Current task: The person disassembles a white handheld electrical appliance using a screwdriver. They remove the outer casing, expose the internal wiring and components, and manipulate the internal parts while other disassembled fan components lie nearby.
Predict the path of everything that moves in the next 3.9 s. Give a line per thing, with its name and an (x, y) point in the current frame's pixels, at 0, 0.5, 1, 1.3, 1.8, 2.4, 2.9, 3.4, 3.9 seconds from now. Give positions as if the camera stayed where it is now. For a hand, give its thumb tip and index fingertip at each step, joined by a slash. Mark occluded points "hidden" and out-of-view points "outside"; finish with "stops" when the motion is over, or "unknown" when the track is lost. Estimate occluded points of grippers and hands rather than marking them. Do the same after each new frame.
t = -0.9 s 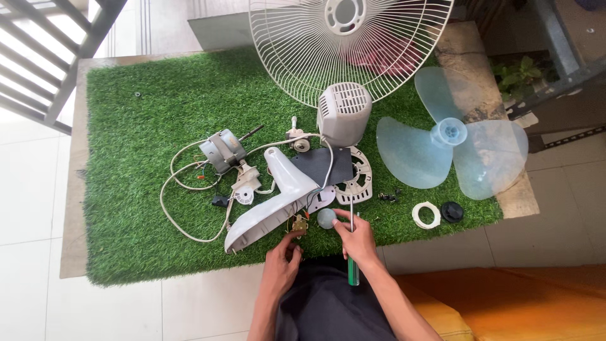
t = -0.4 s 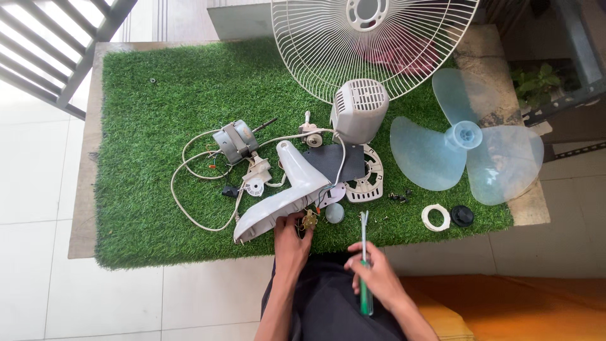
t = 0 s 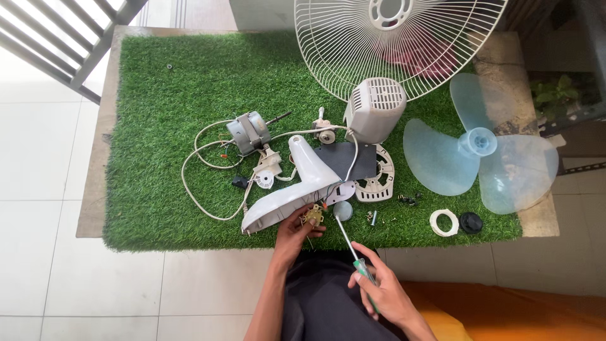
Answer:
green-handled screwdriver: (358, 264) (344, 259) (343, 257) (347, 258) (356, 255) (353, 251) (355, 241) (366, 250) (368, 247)
right hand: (358, 278)/(353, 245) (343, 269)/(337, 242) (344, 267)/(336, 241) (351, 262)/(339, 239) (357, 255)/(343, 238) (354, 260)/(343, 233) (368, 251)/(360, 224) (376, 270)/(372, 249) (385, 254)/(388, 252)

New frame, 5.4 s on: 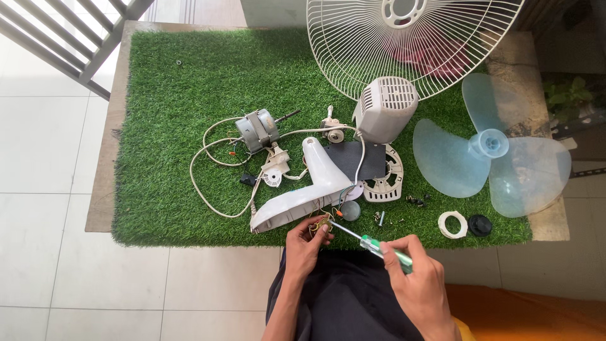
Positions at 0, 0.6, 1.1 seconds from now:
right hand: (383, 248)/(391, 247) (381, 249)/(380, 233) (375, 259)/(381, 251)

